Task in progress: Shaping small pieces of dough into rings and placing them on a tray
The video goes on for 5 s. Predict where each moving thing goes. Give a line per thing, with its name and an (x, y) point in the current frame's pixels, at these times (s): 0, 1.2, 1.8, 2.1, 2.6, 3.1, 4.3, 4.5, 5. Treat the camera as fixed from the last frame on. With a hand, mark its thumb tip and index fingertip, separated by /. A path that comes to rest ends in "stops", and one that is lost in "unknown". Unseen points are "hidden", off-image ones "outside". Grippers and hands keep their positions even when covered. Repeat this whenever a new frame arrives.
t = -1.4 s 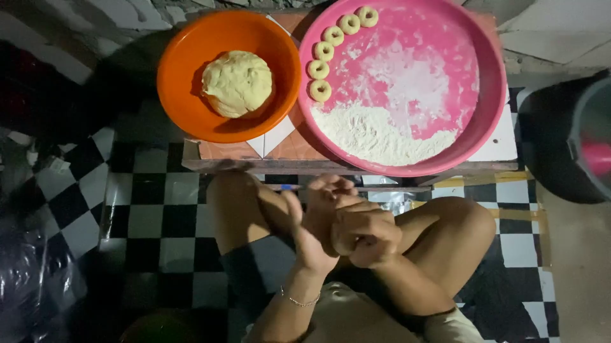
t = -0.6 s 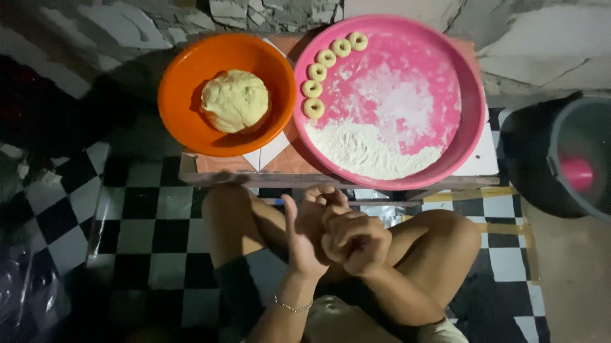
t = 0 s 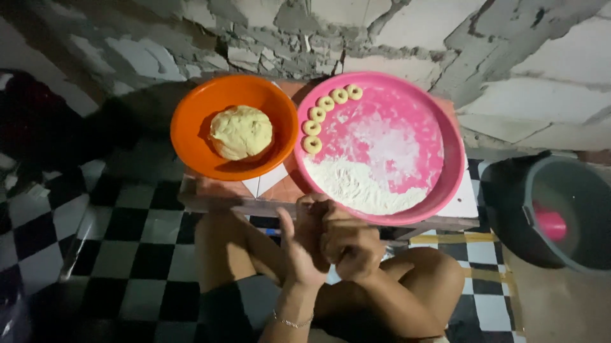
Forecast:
left hand: (276, 212)/(321, 203) (296, 223)/(325, 219) (291, 214)/(322, 229) (301, 219)/(341, 212) (291, 228)/(329, 212) (282, 231)/(327, 224) (324, 226)/(345, 210) (301, 224)/(327, 229) (308, 222)/(342, 225)
right hand: (357, 246)/(333, 261) (369, 275)/(336, 248) (351, 266)/(336, 254) (390, 248)/(360, 240) (365, 278)/(336, 270) (355, 241)/(348, 243) (368, 243)/(357, 230) (359, 276)/(343, 257) (363, 248)/(346, 241)

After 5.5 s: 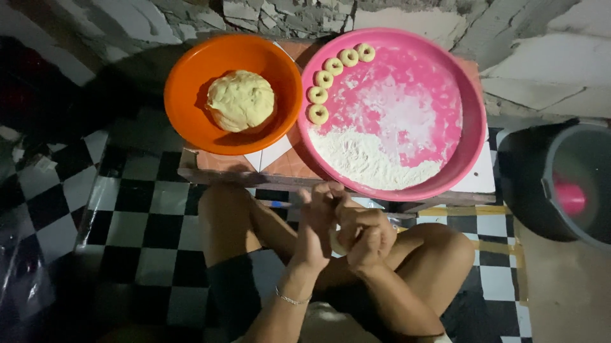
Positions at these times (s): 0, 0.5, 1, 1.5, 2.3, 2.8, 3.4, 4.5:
small pale dough piece: (338, 240) (338, 244) (339, 248) hidden hidden (348, 230) (333, 237) (336, 247)
left hand: (302, 187)/(338, 186) (278, 202)/(323, 190) (316, 190)/(342, 207) (312, 193)/(344, 183) (314, 205)/(347, 186) (298, 190)/(333, 169) (291, 189)/(335, 187) (294, 190)/(331, 199)
right hand: (380, 228)/(346, 231) (353, 245)/(334, 229) (366, 241)/(348, 227) (367, 206)/(358, 200) (353, 203)/(359, 191) (415, 223)/(365, 213) (371, 247)/(333, 238) (344, 231)/(346, 229)

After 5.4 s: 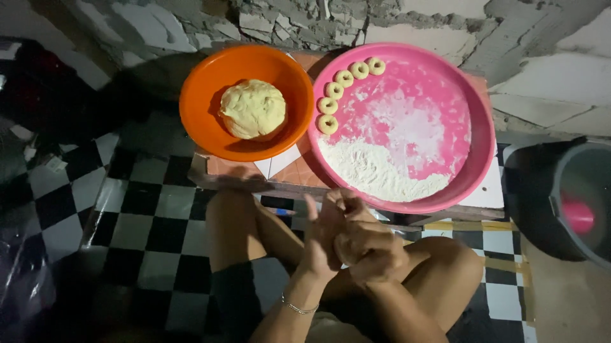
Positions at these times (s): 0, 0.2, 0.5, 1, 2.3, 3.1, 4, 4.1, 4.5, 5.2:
left hand: (302, 200)/(348, 200) (313, 208)/(357, 196) (297, 208)/(336, 204) (298, 209)/(337, 226) (306, 212)/(340, 218) (299, 206)/(344, 202) (320, 208)/(352, 205) (304, 197)/(345, 201) (326, 212)/(354, 196) (322, 206)/(365, 201)
right hand: (347, 240)/(355, 252) (365, 231)/(365, 224) (359, 254)/(341, 248) (356, 246)/(350, 241) (339, 239)/(356, 237) (355, 251)/(354, 263) (352, 229)/(349, 227) (352, 259)/(347, 239) (363, 225)/(369, 212) (361, 226)/(372, 220)

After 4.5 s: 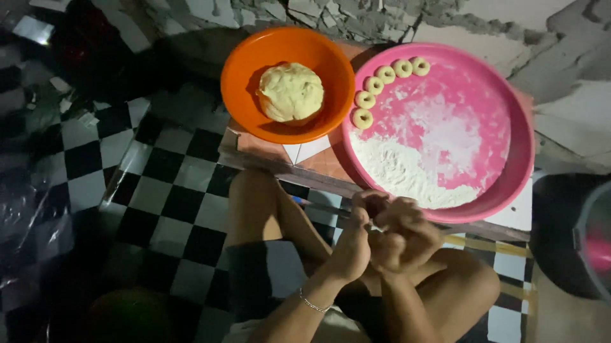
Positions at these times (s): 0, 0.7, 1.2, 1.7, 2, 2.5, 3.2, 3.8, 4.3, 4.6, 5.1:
small pale dough piece: (369, 255) (371, 259) (379, 252) (374, 256) (369, 255) hidden hidden (396, 269) (393, 304) (391, 327) (404, 321)
left hand: (359, 211)/(388, 198) (352, 204)/(396, 205) (348, 210)/(385, 202) (339, 191)/(380, 193) (360, 191)/(389, 212) (358, 211)/(388, 204) (356, 196)/(391, 197) (354, 201)/(393, 206) (362, 239)/(406, 242) (375, 261)/(413, 252) (348, 277)/(395, 257)
right hand: (394, 230)/(406, 217) (393, 230)/(405, 225) (407, 233)/(415, 222) (449, 264)/(387, 262) (402, 249)/(377, 229) (418, 225)/(406, 217) (421, 236)/(397, 229) (474, 241)/(428, 230) outside/(393, 304) (479, 327)/(433, 293) (382, 309)/(376, 289)

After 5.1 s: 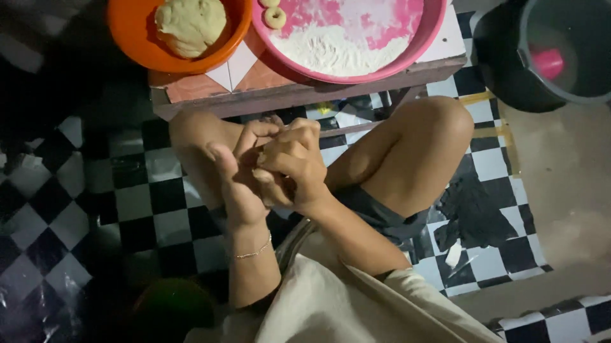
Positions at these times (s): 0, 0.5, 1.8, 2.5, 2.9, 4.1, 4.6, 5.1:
small pale dough piece: (291, 181) (293, 164) hidden hidden (292, 50) (291, 57) (289, 58) (284, 54)
left hand: (209, 156)/(282, 133) (225, 111)/(289, 94) (239, 2)/outside outside/(284, 3) outside outside/(291, 4) outside outside/(292, 19)
right hand: (256, 173)/(257, 164) (351, 120)/(289, 150) outside outside outside outside/(315, 8) (356, 8)/(307, 28) outside

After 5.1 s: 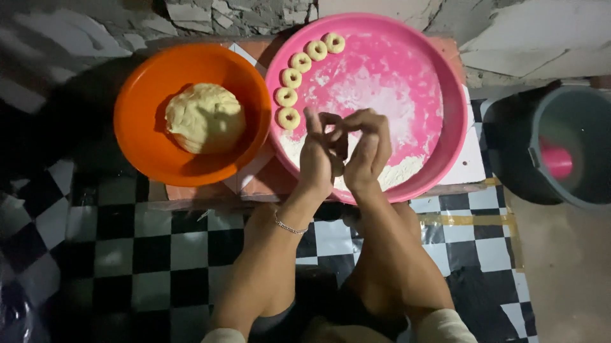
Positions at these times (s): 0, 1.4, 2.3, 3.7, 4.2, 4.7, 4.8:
small pale dough piece: (337, 167) (352, 150) (356, 159) (324, 165) (329, 166) hidden hidden
right hand: (379, 137)/(346, 121) (396, 79)/(359, 105) (418, 104)/(366, 115) (354, 135)/(321, 138) (359, 115)/(337, 116) (336, 114)/(332, 112) (324, 118)/(328, 111)

